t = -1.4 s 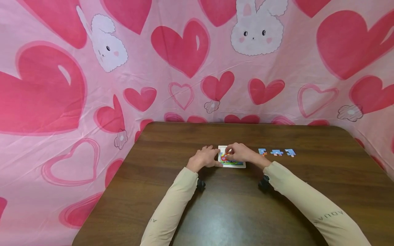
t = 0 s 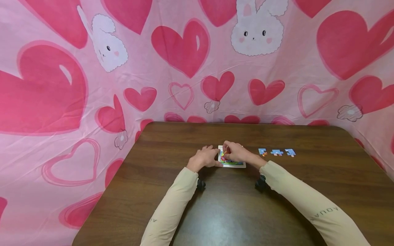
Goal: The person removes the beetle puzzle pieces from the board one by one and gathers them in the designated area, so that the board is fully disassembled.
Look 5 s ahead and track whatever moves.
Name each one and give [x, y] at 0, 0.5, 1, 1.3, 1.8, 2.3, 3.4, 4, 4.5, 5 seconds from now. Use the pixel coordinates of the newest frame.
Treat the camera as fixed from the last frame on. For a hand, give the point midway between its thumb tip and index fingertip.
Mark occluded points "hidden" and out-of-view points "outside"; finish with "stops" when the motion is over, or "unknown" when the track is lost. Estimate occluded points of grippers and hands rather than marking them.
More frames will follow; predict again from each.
red and blue spotted puzzle piece: [223, 156] [223, 156] [224, 156] [224, 156] [224, 156] [227, 154] [247, 151] [257, 155] [263, 161] [265, 163]
right hand: [225, 155] [224, 158] [224, 158] [224, 159] [225, 158] [227, 158] [248, 155] [260, 158] [266, 162] [268, 162]

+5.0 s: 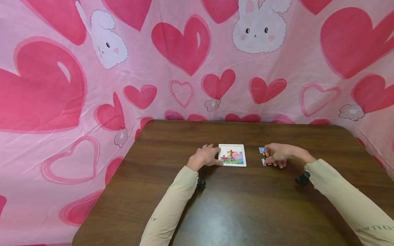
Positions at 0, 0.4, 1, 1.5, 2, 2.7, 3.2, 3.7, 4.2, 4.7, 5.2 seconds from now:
right hand: [269, 161] [269, 161] [254, 152] [241, 153] [236, 153] [233, 156] [234, 156] [234, 155] [232, 155] [230, 157] [238, 154]

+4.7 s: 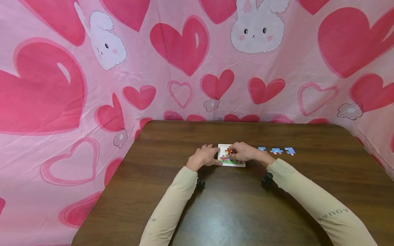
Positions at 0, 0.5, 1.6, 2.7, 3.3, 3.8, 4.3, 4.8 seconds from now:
red and yellow spotted puzzle piece: [230, 152] [235, 149] [257, 151] [277, 159] [280, 161] stops
right hand: [229, 157] [237, 154] [259, 154] [279, 159] [283, 162] [282, 160] [266, 152] [251, 153]

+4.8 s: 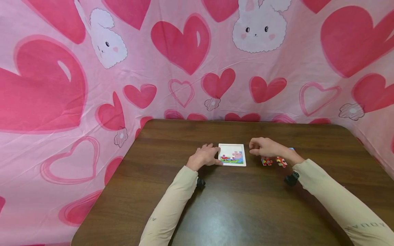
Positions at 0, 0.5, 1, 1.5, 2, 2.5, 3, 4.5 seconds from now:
pink puzzle piece: [238, 154] [238, 154] [238, 154] [238, 155] [238, 154] [238, 154] [240, 153] [275, 154]
right hand: [252, 152] [242, 152] [241, 156] [241, 156] [240, 154] [239, 157] [241, 157] [278, 155]

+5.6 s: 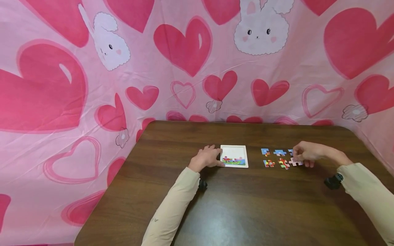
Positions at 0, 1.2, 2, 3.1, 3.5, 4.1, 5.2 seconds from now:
right hand: [297, 161] [300, 163] [270, 156] [241, 156] [233, 159] [229, 162] [227, 160]

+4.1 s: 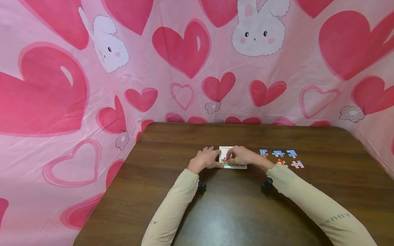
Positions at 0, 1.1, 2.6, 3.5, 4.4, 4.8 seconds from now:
green and red corner puzzle piece: [225, 163] [227, 162] [251, 163] [270, 174] stops
right hand: [229, 163] [227, 160] [254, 162] [273, 172] [265, 165] [250, 160]

